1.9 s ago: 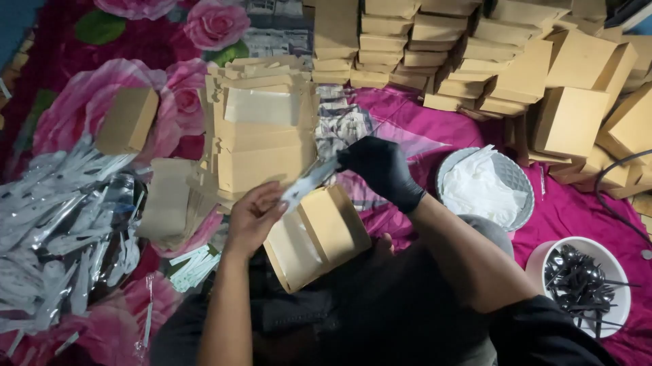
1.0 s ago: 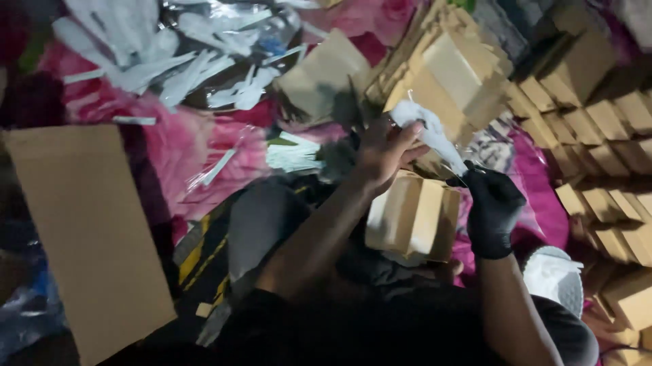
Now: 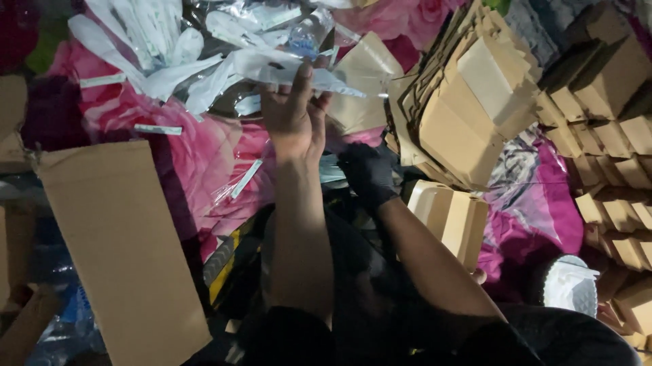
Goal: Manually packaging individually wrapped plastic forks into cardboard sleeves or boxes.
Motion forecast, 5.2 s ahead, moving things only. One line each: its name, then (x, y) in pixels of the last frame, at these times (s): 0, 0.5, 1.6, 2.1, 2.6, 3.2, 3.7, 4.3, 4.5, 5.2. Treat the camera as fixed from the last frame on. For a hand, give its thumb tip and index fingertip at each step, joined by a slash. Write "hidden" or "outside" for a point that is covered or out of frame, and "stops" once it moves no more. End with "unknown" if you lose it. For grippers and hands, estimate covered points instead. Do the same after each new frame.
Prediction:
clear cutlery sleeve with napkin and black spoon: (295, 71) (325, 74) (341, 76) (518, 121) (641, 154) outside (641, 195) (615, 187) (605, 184) (604, 195)
toothpick in pale green paper wrapper: hidden hidden (464, 199) (594, 209) outside outside (633, 210) (637, 214) (641, 214) (623, 208)
left hand: (307, 70)/(278, 50) (324, 65)/(310, 58) (359, 77)/(329, 62) (538, 131)/(510, 112) outside/(644, 135) outside outside/(645, 175) (639, 207)/(620, 175) (628, 204)/(610, 174) (629, 214)/(610, 185)
right hand: (344, 156)/(346, 155) (371, 163)/(377, 158) (484, 206)/(482, 200) (605, 228)/(616, 225) outside outside (635, 236)/(641, 238) (641, 238)/outside (644, 242)/outside (622, 237)/(645, 233)

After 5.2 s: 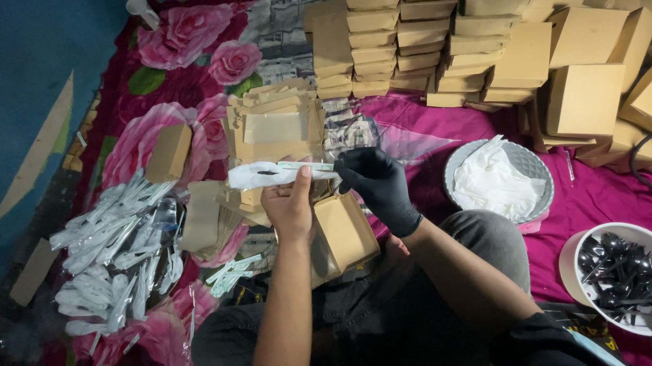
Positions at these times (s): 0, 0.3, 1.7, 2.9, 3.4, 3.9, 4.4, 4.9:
clear cutlery sleeve with napkin and black spoon: (282, 175) (288, 174) (268, 198) (236, 274) (255, 250) (270, 255) (193, 276) (213, 230)
toothpick in pale green paper wrapper: (306, 166) (309, 166) (281, 186) hidden hidden hidden hidden hidden
thin wrapped straw: (193, 323) (193, 323) (193, 323) (193, 323) (196, 333) (220, 272) (256, 183) (366, 126)
left hand: (307, 167)/(294, 159) (311, 170)/(299, 160) (281, 190)/(280, 183) (242, 282)/(249, 275) (250, 266)/(261, 247) (270, 270)/(264, 258) (211, 269)/(202, 267) (220, 214)/(212, 214)
right hand: (341, 171)/(345, 157) (339, 171)/(344, 160) (331, 183)/(334, 145) (226, 283)/(214, 273) (190, 336)/(190, 332) (167, 321)/(167, 329) (249, 186)/(235, 145) (358, 138)/(366, 97)

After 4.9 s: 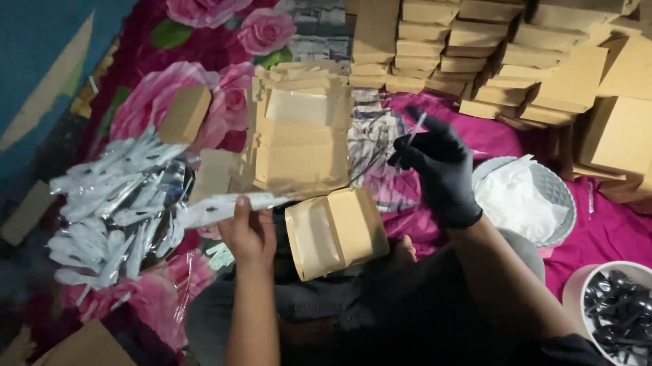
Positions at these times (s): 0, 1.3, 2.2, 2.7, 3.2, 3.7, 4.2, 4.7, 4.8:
clear cutlery sleeve with napkin and black spoon: (232, 208) (314, 150) (331, 158) (306, 154) (307, 154) (307, 155) (307, 158) (320, 162) (321, 162)
toothpick in pale green paper wrapper: hidden (338, 144) (354, 159) (328, 150) (329, 153) (331, 151) (329, 154) (342, 160) (343, 160)
thin wrapped straw: (410, 138) (390, 154) (394, 169) (373, 161) (369, 159) (369, 154) (363, 152) (366, 158) (366, 159)
left hand: (242, 194)/(233, 192) (338, 148)/(327, 140) (365, 163)/(350, 154) (336, 148)/(314, 137) (338, 152)/(315, 138) (340, 154)/(320, 141) (335, 162)/(319, 152) (352, 160)/(335, 147) (353, 160)/(337, 149)
right hand: (399, 149)/(417, 109) (406, 166)/(415, 152) (390, 181)/(405, 139) (405, 170)/(401, 150) (391, 172)/(396, 161) (401, 164)/(410, 147) (399, 161)/(407, 149) (398, 167)/(403, 147) (396, 168)/(403, 146)

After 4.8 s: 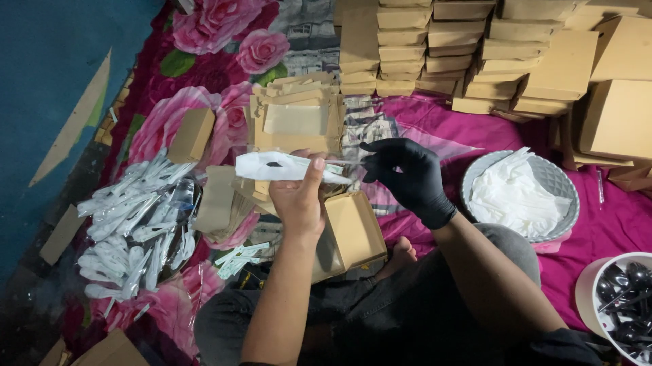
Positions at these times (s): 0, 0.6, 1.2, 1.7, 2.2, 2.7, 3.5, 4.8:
thin wrapped straw: (334, 161) (322, 157) (315, 154) (318, 156) (316, 158) (315, 158) (312, 158) (309, 158)
left hand: (322, 162)/(308, 154) (321, 160)/(308, 153) (303, 156)/(293, 151) (309, 158)/(299, 155) (316, 158)/(306, 153) (324, 160)/(313, 156) (320, 162)/(310, 156) (325, 162)/(314, 156)
right hand: (365, 166)/(369, 143) (367, 166)/(370, 138) (375, 157)/(369, 133) (379, 164)/(370, 131) (378, 167)/(364, 133) (378, 167)/(365, 132) (375, 170)/(360, 135) (373, 175)/(352, 144)

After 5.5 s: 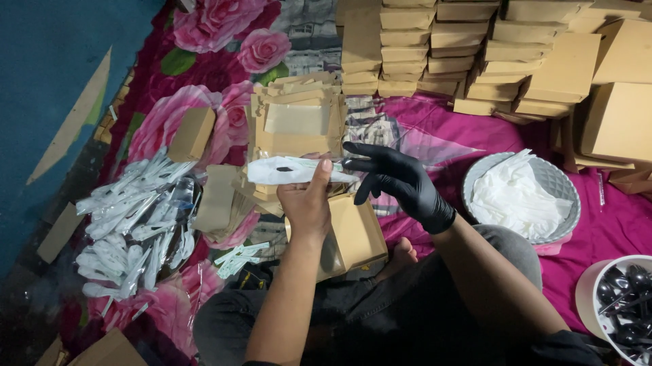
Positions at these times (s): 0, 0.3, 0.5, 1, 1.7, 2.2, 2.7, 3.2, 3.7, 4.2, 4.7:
clear cutlery sleeve with napkin and black spoon: (304, 171) (304, 171) (304, 171) (303, 167) (297, 164) (316, 186) (331, 244) (338, 226) (344, 227) (351, 238) (351, 243)
left hand: (328, 162)/(317, 153) (327, 162)/(316, 153) (322, 165)/(314, 154) (297, 164)/(292, 154) (289, 159)/(281, 150) (292, 192)/(286, 183) (340, 226)/(333, 212) (333, 198)/(327, 193) (330, 195)/(327, 185) (328, 197)/(328, 190) (329, 200)/(334, 197)
right hand: (374, 176)/(354, 146) (373, 176)/(353, 143) (372, 176)/(355, 146) (371, 174)/(350, 153) (378, 154)/(380, 120) (357, 177)/(357, 163) (334, 221)/(329, 211) (344, 197)/(345, 189) (349, 190)/(344, 180) (351, 192)/(345, 181) (351, 192)/(343, 189)

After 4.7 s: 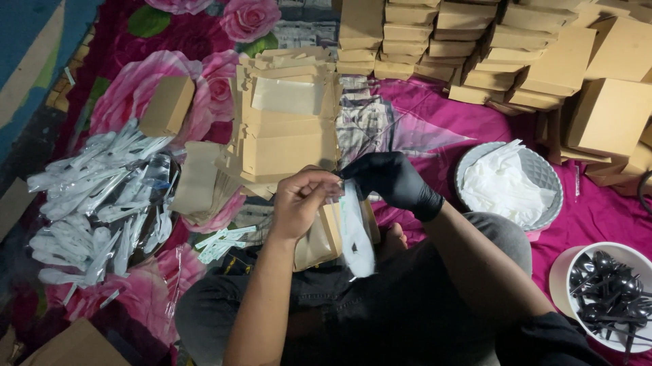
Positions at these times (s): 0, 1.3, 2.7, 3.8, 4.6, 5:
clear cutlery sleeve with napkin and black spoon: (354, 229) (356, 218) (357, 227) (343, 232) (339, 221) (333, 221)
left hand: (331, 183)/(336, 180) (339, 180)/(336, 171) (333, 184)/(343, 181) (335, 186)/(349, 189) (344, 190)/(348, 184) (345, 189)/(351, 183)
right hand: (354, 175)/(346, 172) (351, 168)/(348, 165) (347, 176)/(347, 173) (350, 191)/(350, 185) (345, 199)/(350, 199) (348, 197)/(354, 202)

